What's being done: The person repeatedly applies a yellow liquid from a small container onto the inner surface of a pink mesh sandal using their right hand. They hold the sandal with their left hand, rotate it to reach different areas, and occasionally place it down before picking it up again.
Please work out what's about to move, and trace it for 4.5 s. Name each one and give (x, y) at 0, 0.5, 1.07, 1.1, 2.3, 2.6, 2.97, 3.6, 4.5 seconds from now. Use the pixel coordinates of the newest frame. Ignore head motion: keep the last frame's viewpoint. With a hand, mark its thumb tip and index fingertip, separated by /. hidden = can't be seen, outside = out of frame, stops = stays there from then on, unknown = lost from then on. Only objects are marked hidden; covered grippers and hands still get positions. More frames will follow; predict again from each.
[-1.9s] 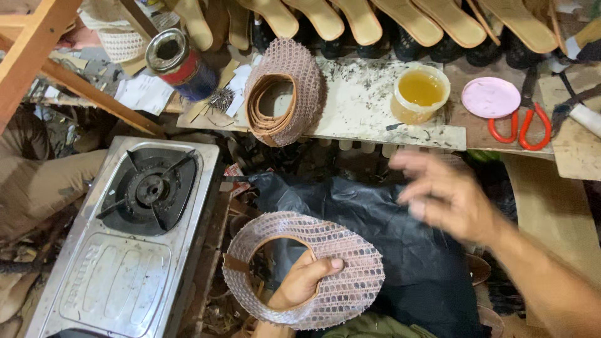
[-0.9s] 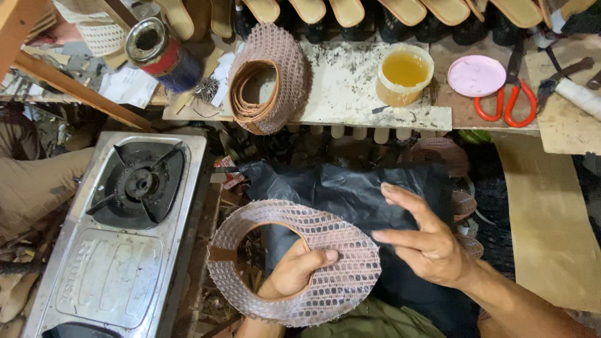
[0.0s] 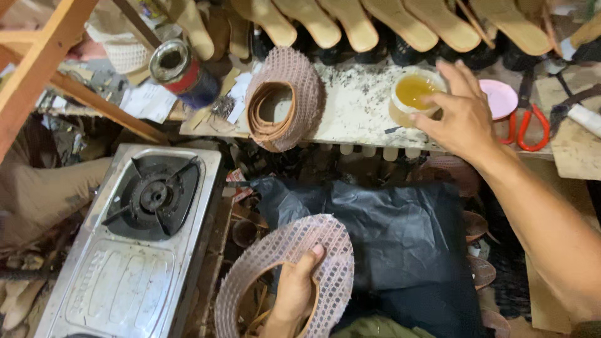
pink mesh sandal upper: (286, 275) (305, 283) (308, 295) (307, 296) (293, 286) (287, 284) (296, 281) (300, 281) (337, 250)
left hand: (317, 250)/(323, 234) (341, 260)/(352, 238) (348, 278)/(362, 253) (348, 279)/(363, 254) (331, 265)/(338, 244) (328, 258)/(337, 242) (335, 255)/(347, 236) (326, 243)/(332, 226) (315, 247)/(301, 227)
right hand: (413, 117)/(424, 99) (383, 254)/(368, 237) (400, 263)/(384, 257) (400, 263)/(385, 257) (414, 128)/(418, 103) (411, 121)/(421, 115) (379, 265)/(359, 245) (381, 283)/(363, 271) outside/(401, 278)

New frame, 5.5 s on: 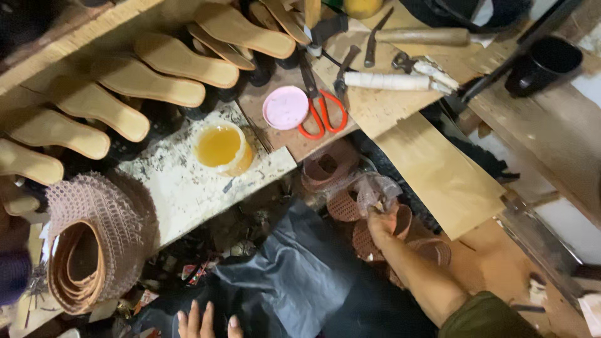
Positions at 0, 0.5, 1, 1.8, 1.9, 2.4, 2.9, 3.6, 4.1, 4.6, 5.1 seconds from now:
pink mesh sandal upper: (368, 195) (357, 190) (353, 191) (351, 193) (349, 193) (343, 190) stops
pink mesh sandal upper: (99, 239) (99, 239) (99, 239) (99, 239) (99, 239) (99, 239) (99, 239) (55, 226) (249, 265) outside outside
left hand: (234, 303)/(206, 292) (240, 301)/(217, 285) (241, 298)/(217, 287) (249, 305)/(232, 293) (248, 303)/(231, 291) (241, 305)/(227, 292) (186, 306)/(166, 289) (84, 276)/(78, 270) (236, 299)/(242, 302) (205, 308)/(216, 290) (252, 308)/(264, 305)
right hand: (361, 190)/(396, 182) (329, 206)/(344, 197) (327, 224)/(334, 201) (320, 203)/(327, 184) (325, 201)/(336, 177) (350, 223)/(340, 227) (358, 226)/(355, 223) (327, 191)/(321, 170) (259, 239)/(249, 188) (269, 311)/(243, 258) (213, 164)/(210, 131)

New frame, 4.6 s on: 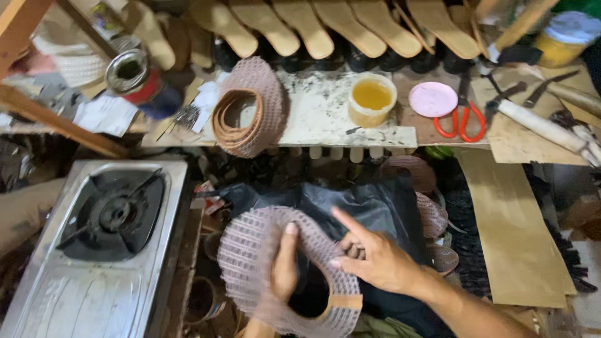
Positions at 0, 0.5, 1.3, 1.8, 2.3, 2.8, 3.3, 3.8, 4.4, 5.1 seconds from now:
pink mesh sandal upper: (286, 270) (296, 277) (290, 252) (297, 258) (295, 256) (294, 259) (299, 257) (308, 263) (282, 255) (290, 251)
left hand: (294, 226)/(300, 220) (311, 253)/(312, 260) (308, 235)/(317, 227) (321, 243)/(328, 227) (314, 233)/(321, 220) (294, 233)/(299, 226) (307, 239)/(314, 220) (320, 246)/(327, 221) (291, 222)/(300, 212) (301, 228)/(310, 221)
right hand: (338, 261)/(336, 210) (357, 127)/(369, 100) (364, 196)/(357, 185) (360, 243)/(346, 237) (355, 240)/(338, 238) (359, 124)/(369, 94) (360, 209)/(350, 195) (360, 233)/(345, 225) (358, 216)/(345, 209) (367, 147)/(374, 141)

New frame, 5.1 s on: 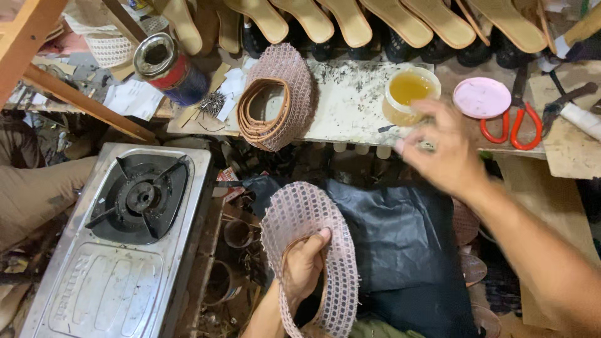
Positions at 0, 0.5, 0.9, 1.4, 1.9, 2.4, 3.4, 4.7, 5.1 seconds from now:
pink mesh sandal upper: (310, 255) (332, 261) (322, 254) (302, 249) (302, 249) (318, 244) (316, 264) (329, 250) (321, 237)
left hand: (323, 231)/(332, 224) (350, 242)/(361, 231) (338, 227)/(347, 217) (335, 238)/(339, 243) (320, 239)/(328, 239) (350, 238)/(364, 234) (341, 240)/(342, 227) (343, 243)/(353, 232) (330, 233)/(339, 224)
right hand: (403, 149)/(411, 144) (391, 251)/(376, 236) (390, 262)/(373, 257) (393, 185)/(395, 163) (408, 121)/(423, 115) (384, 247)/(367, 232) (381, 228)/(374, 195) (387, 260)/(366, 258) (389, 246)/(374, 244)

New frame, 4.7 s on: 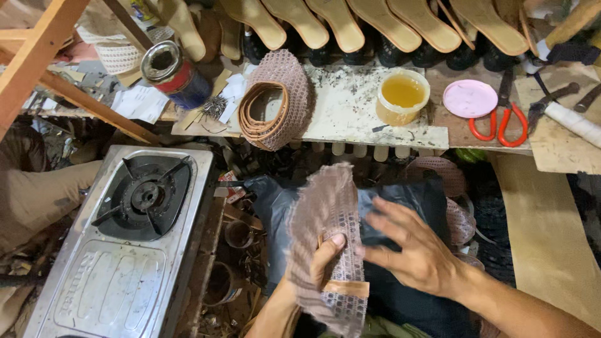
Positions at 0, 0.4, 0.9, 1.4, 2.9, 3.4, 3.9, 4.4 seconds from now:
pink mesh sandal upper: (325, 246) (317, 233) (289, 269) (308, 237) (255, 269) (283, 266) (332, 268) (319, 262)
left hand: (338, 239)/(347, 228) (325, 230)/(334, 222) (318, 241)/(323, 243) (320, 228)/(320, 205) (291, 220)/(302, 219) (306, 224)/(321, 220) (337, 230)/(350, 219) (324, 221)/(329, 206)
right hand: (381, 254)/(359, 251) (382, 240)/(367, 238) (392, 120)/(402, 91) (376, 230)/(364, 213) (396, 127)/(401, 105) (396, 147)/(405, 143) (375, 243)/(355, 230) (371, 249)/(355, 244)

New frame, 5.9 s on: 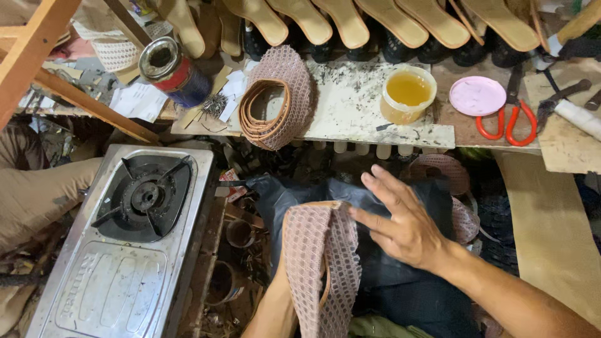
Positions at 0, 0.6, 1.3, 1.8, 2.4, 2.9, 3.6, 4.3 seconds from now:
pink mesh sandal upper: (321, 268) (307, 260) (305, 265) (314, 262) (323, 270) (313, 266) (296, 258) (316, 260)
left hand: (325, 215)/(337, 207) (299, 201)/(311, 194) (312, 228)/(323, 220) (323, 220)/(333, 213) (332, 228)/(341, 217) (313, 217)/(323, 209) (318, 233)/(329, 230) (340, 237)/(353, 233)
right hand: (372, 230)/(351, 214) (367, 236)/(354, 221) (393, 117)/(406, 88) (373, 235)/(359, 215) (379, 239)/(359, 226) (366, 246)/(354, 219) (407, 111)/(417, 93) (384, 246)/(361, 236)

